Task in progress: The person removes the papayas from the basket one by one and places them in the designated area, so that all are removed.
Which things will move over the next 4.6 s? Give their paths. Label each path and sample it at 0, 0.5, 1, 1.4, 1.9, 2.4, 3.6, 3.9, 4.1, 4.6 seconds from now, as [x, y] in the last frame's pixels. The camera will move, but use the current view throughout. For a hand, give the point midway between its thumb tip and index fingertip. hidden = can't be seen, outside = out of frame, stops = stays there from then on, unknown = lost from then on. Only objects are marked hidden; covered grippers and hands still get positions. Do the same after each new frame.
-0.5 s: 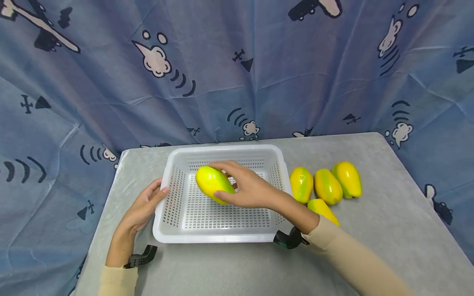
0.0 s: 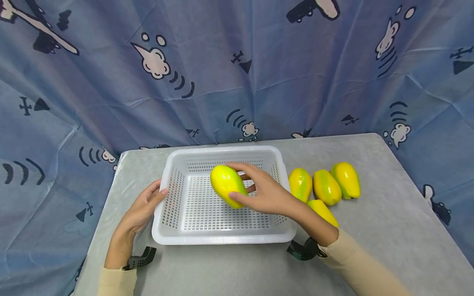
yellow-green papaya: [229, 186] [251, 184] [270, 185] [285, 189] [302, 192] [324, 195] [350, 210] [353, 213] [354, 214] [354, 218]
right hand: [235, 180] [258, 178] [279, 178] [295, 182] [313, 184] [336, 189] [361, 202] [364, 204] [365, 207] [364, 210]

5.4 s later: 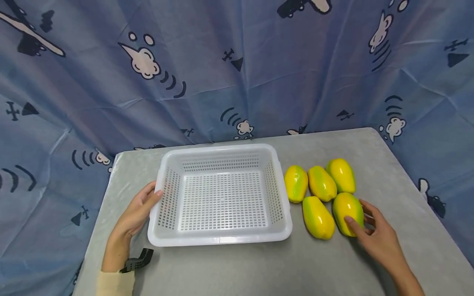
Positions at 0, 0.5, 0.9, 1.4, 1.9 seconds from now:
right hand: [361, 206] [365, 206] [366, 204] [373, 201] [379, 196]

